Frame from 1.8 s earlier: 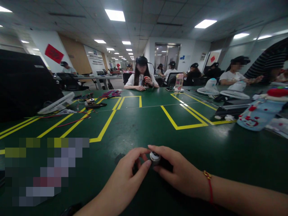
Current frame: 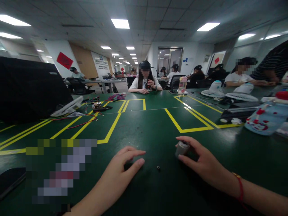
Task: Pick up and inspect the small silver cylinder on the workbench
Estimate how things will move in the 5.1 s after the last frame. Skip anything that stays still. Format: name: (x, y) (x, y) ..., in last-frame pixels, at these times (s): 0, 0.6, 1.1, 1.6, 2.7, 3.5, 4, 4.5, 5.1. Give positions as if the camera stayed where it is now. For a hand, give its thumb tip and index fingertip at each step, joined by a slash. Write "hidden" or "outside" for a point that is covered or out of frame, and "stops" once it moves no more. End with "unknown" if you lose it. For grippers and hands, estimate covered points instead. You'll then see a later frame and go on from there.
small silver cylinder: (182, 149) (210, 142) (231, 137) (231, 137) (190, 154) (157, 159) (163, 160) (227, 136) (223, 136)
tiny dark metal nut: (158, 167) (158, 167) hidden hidden hidden (156, 150) (157, 166) (157, 169) hidden
left hand: (142, 160)/(147, 154) (122, 160)/(125, 164) (122, 162)/(124, 169) (123, 163)/(125, 172) (124, 163)/(125, 171) (153, 150)/(157, 153) (154, 165)/(157, 164) (117, 163)/(121, 162) (120, 165)/(123, 168)
right hand: (182, 156)/(178, 138) (206, 145)/(210, 126) (183, 146)/(178, 144) (236, 125)/(238, 125) (195, 160)/(189, 141) (160, 173)/(154, 150) (166, 171)/(160, 154) (221, 137)/(226, 127) (174, 147)/(171, 145)

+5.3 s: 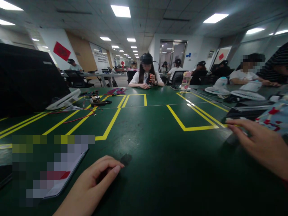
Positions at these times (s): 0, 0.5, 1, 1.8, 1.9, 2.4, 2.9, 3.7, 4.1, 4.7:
small silver cylinder: (233, 137) (233, 137) (234, 137) (162, 163) (164, 162) (167, 164) (211, 137) (241, 138) stops
tiny dark metal nut: hidden hidden hidden (161, 157) (162, 156) (158, 164) (158, 170) hidden hidden hidden
left hand: (121, 166)/(124, 170) (120, 168)/(124, 172) (122, 169)/(124, 174) (155, 160)/(161, 158) (159, 157)/(165, 160) (156, 162)/(159, 165) (134, 160)/(139, 159) (126, 161)/(129, 167) stops
right hand: (230, 128)/(225, 124) (242, 129)/(238, 127) (230, 140)/(238, 133) (164, 177)/(164, 150) (163, 177)/(162, 152) (170, 175)/(162, 157) (211, 139)/(211, 128) (182, 150)/(178, 148) (245, 129)/(248, 132) (247, 131)/(250, 133)

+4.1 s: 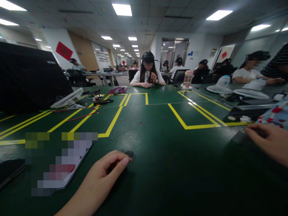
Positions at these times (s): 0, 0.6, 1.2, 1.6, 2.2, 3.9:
small silver cylinder: (241, 136) (241, 136) (243, 136) (167, 161) (164, 162) (237, 138)
tiny dark metal nut: hidden hidden hidden hidden (164, 157) (160, 167)
left hand: (128, 158)/(132, 164) (128, 159)/(131, 165) (128, 160)/(131, 166) (129, 160)/(133, 166) (161, 156)/(167, 156) (132, 166)/(138, 159)
right hand: (247, 128)/(250, 131) (249, 130)/(252, 132) (241, 130)/(244, 131) (172, 170)/(165, 151) (167, 172)/(163, 156) unknown

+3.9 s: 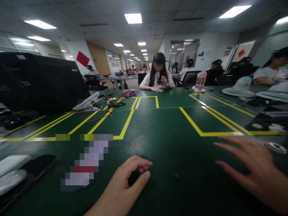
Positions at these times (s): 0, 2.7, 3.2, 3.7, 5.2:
left hand: (148, 172)/(153, 165) (145, 171)/(151, 172) (145, 172)/(151, 174) stops

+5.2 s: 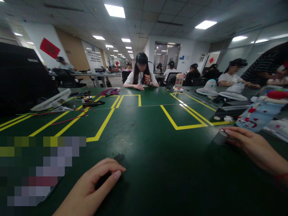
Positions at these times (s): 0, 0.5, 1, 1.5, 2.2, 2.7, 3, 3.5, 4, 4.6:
small silver cylinder: (221, 137) (221, 137) (213, 137) (149, 162) (156, 159) (216, 134) (216, 134) (216, 134) (216, 134) (187, 137)
left hand: (119, 171)/(125, 173) (120, 171)/(126, 174) (121, 170)/(127, 174) (127, 165)/(134, 160) (147, 169)/(151, 167) (120, 161)/(128, 155) (122, 162)/(129, 157) (122, 163)/(128, 161) (121, 164)/(127, 163) (122, 164)/(128, 164)
right hand: (227, 130)/(223, 129) (226, 130)/(221, 128) (211, 140)/(215, 132) (151, 178)/(149, 152) (157, 173)/(152, 147) (211, 135)/(214, 125) (174, 159)/(170, 142) (215, 127)/(212, 124) (220, 127)/(216, 125) (189, 143)/(191, 131)

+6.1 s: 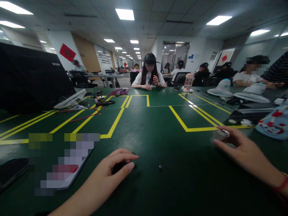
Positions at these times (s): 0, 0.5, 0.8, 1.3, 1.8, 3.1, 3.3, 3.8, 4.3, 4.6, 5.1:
small silver cylinder: (220, 137) (240, 139) (240, 139) (240, 139) (240, 139) (171, 159) (171, 159) (240, 140) (240, 140) (240, 140) hidden
tiny dark metal nut: (160, 167) (160, 167) hidden hidden hidden (160, 159) (162, 165) (161, 166) hidden hidden hidden
left hand: (134, 161)/(141, 159) (132, 163)/(138, 162) (131, 162)/(137, 162) (131, 162)/(136, 162) (130, 163)/(135, 163) (157, 160)/(160, 160) (159, 167)/(164, 166) (126, 162)/(131, 161) (128, 165)/(133, 163) (129, 165)/(134, 164) (129, 165)/(134, 166)
right hand: (216, 141)/(218, 129) (189, 159)/(184, 143) (181, 152)/(177, 150) (247, 129)/(247, 132) (246, 132)/(247, 132) (173, 170)/(168, 153) (172, 171)/(168, 154) (232, 140)/(242, 134) (161, 173)/(157, 173) (185, 169)/(177, 161) (219, 129)/(217, 124)

